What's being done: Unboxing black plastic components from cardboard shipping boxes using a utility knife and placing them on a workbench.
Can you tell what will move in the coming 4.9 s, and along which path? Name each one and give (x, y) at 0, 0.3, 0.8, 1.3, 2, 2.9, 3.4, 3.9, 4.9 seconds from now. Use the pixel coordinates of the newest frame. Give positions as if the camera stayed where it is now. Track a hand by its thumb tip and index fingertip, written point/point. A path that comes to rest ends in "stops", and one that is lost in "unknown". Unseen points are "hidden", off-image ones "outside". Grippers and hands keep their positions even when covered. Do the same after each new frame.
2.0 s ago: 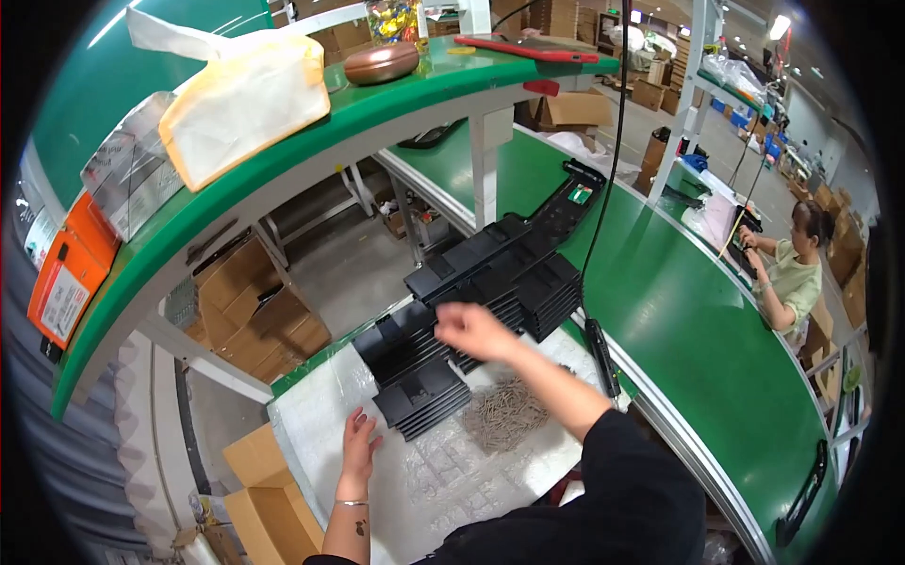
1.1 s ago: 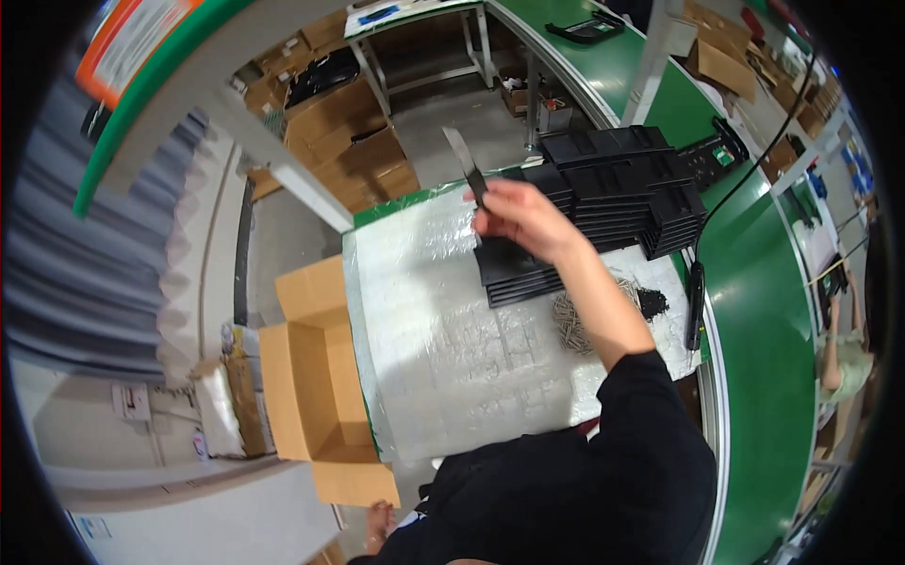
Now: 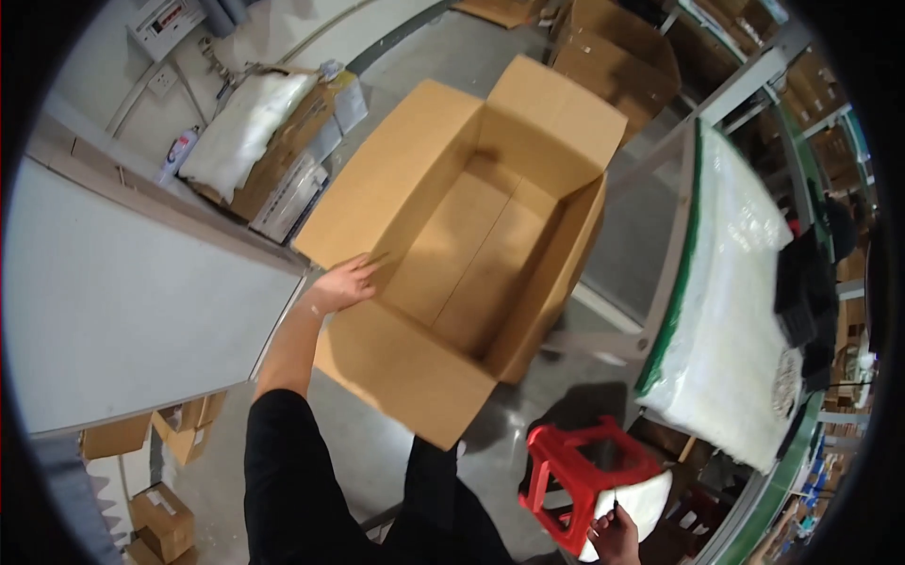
black-handled utility knife: (615, 508) (582, 523) (562, 510) (576, 427) (446, 259) (496, 268) (418, 225) (403, 164) (358, 357)
empty cardboard box with red lettering: (460, 254) (463, 282) (337, 371) (397, 196) (420, 170) (364, 211) (365, 214) (370, 199) (340, 225)
left hand: (357, 293)/(371, 286) (361, 375)/(359, 371) (383, 460)/(378, 443) (232, 141)/(244, 129) (238, 260)/(258, 258) (286, 123)/(268, 126) (315, 118)/(297, 108) (290, 140)/(281, 121) (263, 130)/(263, 130)
right hand: (623, 506)/(613, 519) (584, 527)/(576, 528) (553, 520)/(554, 510) (575, 424)/(563, 413) (460, 291)/(467, 274) (492, 283)/(487, 281) (424, 226)/(414, 234) (409, 165)/(402, 176) (374, 352)/(375, 354)

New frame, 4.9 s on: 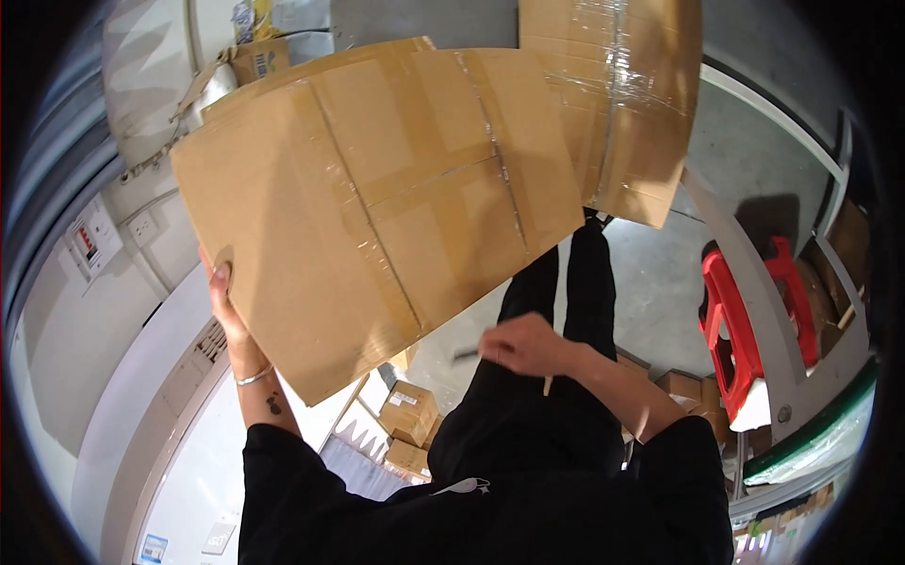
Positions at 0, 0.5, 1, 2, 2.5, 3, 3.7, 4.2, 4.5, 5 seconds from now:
black-handled utility knife: (478, 353) (498, 82) (524, 115) (600, 266) (436, 253) (435, 242) (406, 246) (570, 108) (545, 111) (539, 105)
empty cardboard box with red lettering: (382, 205) (390, 211) (389, 231) (411, 242) (388, 220) (386, 214) (378, 213) (396, 192) (394, 184) (391, 182)
left hand: (221, 268)/(224, 233) (251, 311)/(224, 252) (303, 339)/(227, 270) (284, 347)/(221, 283) (342, 410)/(266, 360) (331, 399)/(264, 359) (326, 398)/(260, 352) (288, 367)/(234, 327) (268, 354)/(219, 311) (258, 348)/(213, 309)
right hand: (492, 338)/(494, 336) (501, 100)/(504, 77) (531, 134)/(531, 115) (601, 286)/(607, 267) (487, 239)/(461, 229) (477, 237)/(442, 232) (456, 224)/(437, 222) (599, 115)/(587, 106) (579, 110)/(563, 103) (572, 98)/(555, 95)

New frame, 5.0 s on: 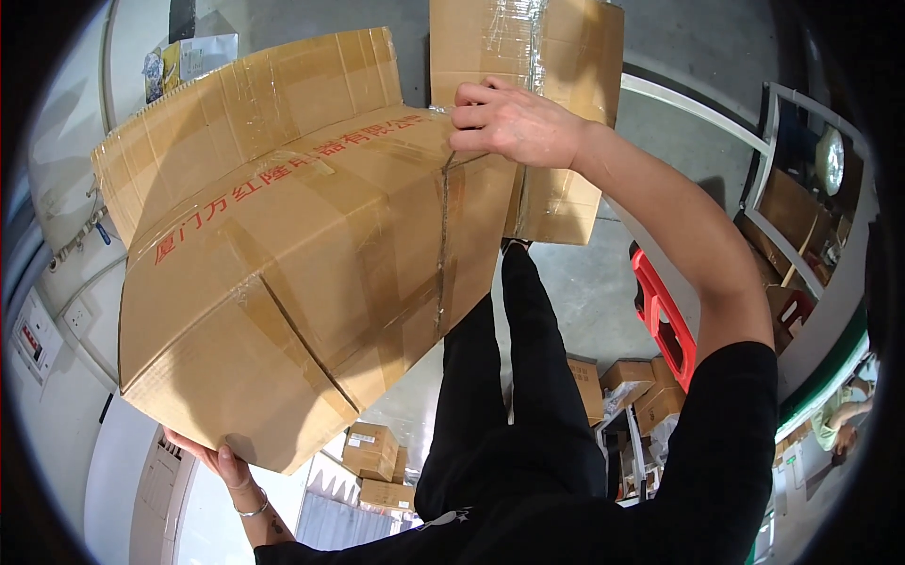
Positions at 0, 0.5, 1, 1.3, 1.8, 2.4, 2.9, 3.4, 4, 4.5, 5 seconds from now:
black-handled utility knife: (452, 155) (537, 83) (460, 318) (440, 296) (382, 332) (350, 368) (349, 360) (367, 350) (322, 411) (366, 334) (344, 306)
empty cardboard box with red lettering: (311, 251) (312, 267) (296, 244) (291, 232) (284, 243) (290, 270) (284, 269) (284, 271) (284, 273) (308, 366) (305, 358)
left hand: (221, 445)/(167, 408) (183, 403)/(146, 366) (117, 300)/(114, 273) (105, 287)/(116, 262) (107, 298)/(119, 265) (128, 292)/(131, 269) (130, 290)/(126, 260) (133, 287)/(127, 258) (131, 291)/(130, 259) (262, 447)/(194, 403) (268, 434)/(189, 394)
right hand: (487, 143)/(469, 142) (535, 99)/(530, 102) (463, 313)/(453, 319) (447, 290)/(435, 294) (393, 329)/(386, 337) (352, 371)/(349, 374) (352, 364)/(350, 366) (368, 357)/(365, 357) (327, 417)/(330, 412) (336, 353)/(339, 348) (331, 325)/(334, 320)

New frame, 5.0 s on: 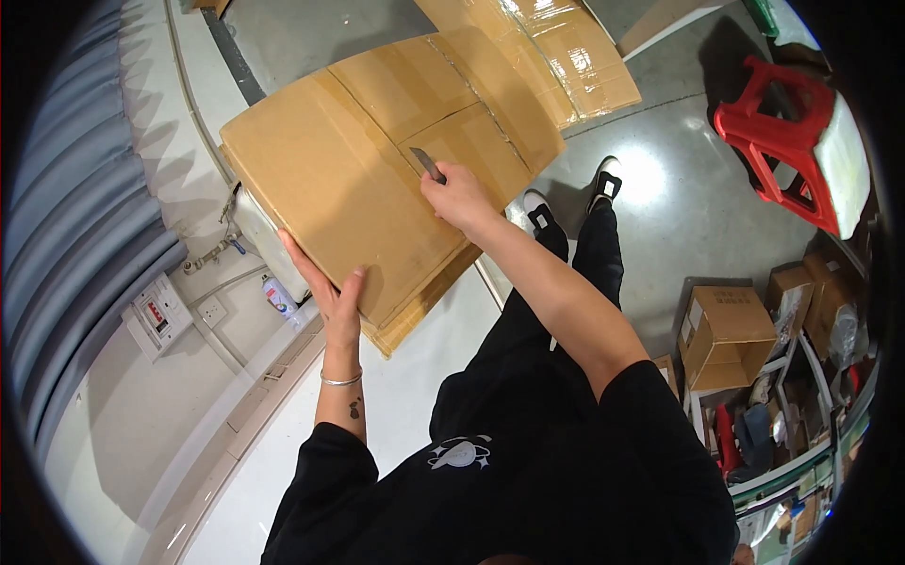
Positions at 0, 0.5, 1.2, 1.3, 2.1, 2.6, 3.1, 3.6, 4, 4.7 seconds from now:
black-handled utility knife: (430, 167) (441, 164) (490, 206) (479, 206) (506, 133) (509, 124) (501, 121) hidden hidden hidden
empty cardboard box with red lettering: (389, 177) (395, 172) (400, 174) (398, 174) (380, 178) (392, 162) (376, 165) (354, 186) (367, 175) (424, 207)
left hand: (358, 271)/(287, 231) (372, 268)/(294, 232) (367, 268)/(298, 233) (365, 265)/(294, 231) (344, 290)/(312, 270) (366, 283)/(313, 267) (325, 293)/(313, 283) (335, 300)/(324, 288) (325, 311)/(309, 298) (292, 347)/(290, 332)
right hand: (422, 183)/(428, 189) (439, 177)/(441, 180) (481, 224)/(476, 226) (477, 227)/(475, 230) (490, 145)/(499, 133) (517, 129)/(521, 112) (517, 126)/(508, 113) (445, 124)/(436, 112) (467, 110)/(457, 103) (540, 196)/(537, 189)

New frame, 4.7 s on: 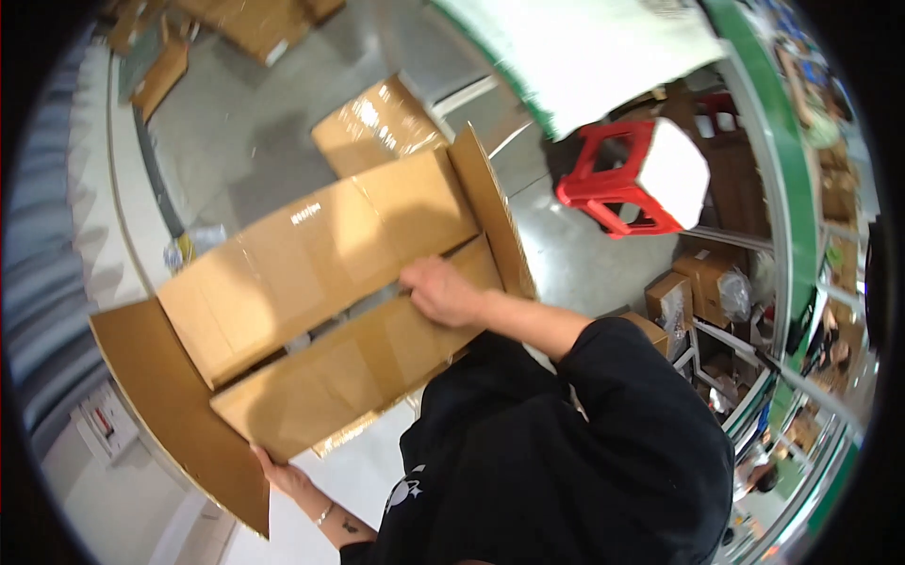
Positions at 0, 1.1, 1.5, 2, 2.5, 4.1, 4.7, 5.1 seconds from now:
empty cardboard box with red lettering: (339, 318) (595, 444) (628, 447) (624, 503) outside outside outside outside
left hand: (250, 446)/(244, 436) (480, 422)/(462, 411) (529, 461)/(527, 454) (532, 475)/(533, 465) (553, 435)/(607, 407) outside outside (538, 526)/(537, 523)
right hand: (414, 294)/(411, 290) (508, 350)/(539, 282) (550, 350)/(571, 331) (645, 411)/(648, 404) (564, 527)/(565, 521) outside outside outside

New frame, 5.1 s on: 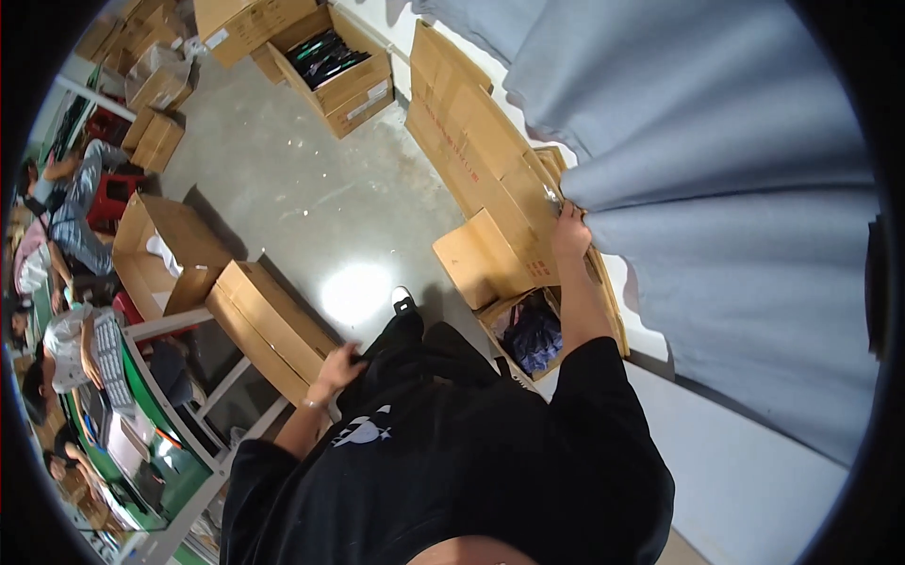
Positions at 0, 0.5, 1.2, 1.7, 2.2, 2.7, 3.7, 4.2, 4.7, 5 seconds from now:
black-handled utility knife: (556, 199) (522, 152) (502, 130) (488, 116) (349, 393) outside outside outside outside outside
empty cardboard box with red lettering: (488, 155) (461, 153) (457, 158) (440, 171) (400, 312) hidden hidden hidden hidden hidden
left hand: (366, 366)/(360, 346) (358, 387)/(352, 381) (389, 395)/(379, 391) (429, 402)/(421, 402) (410, 480)/(407, 472) outside outside outside outside outside
right hand: (558, 213)/(569, 207) (522, 163)/(534, 146) (510, 129)/(523, 126) (482, 124)/(492, 106) (362, 406)/(348, 393) outside outside outside outside outside

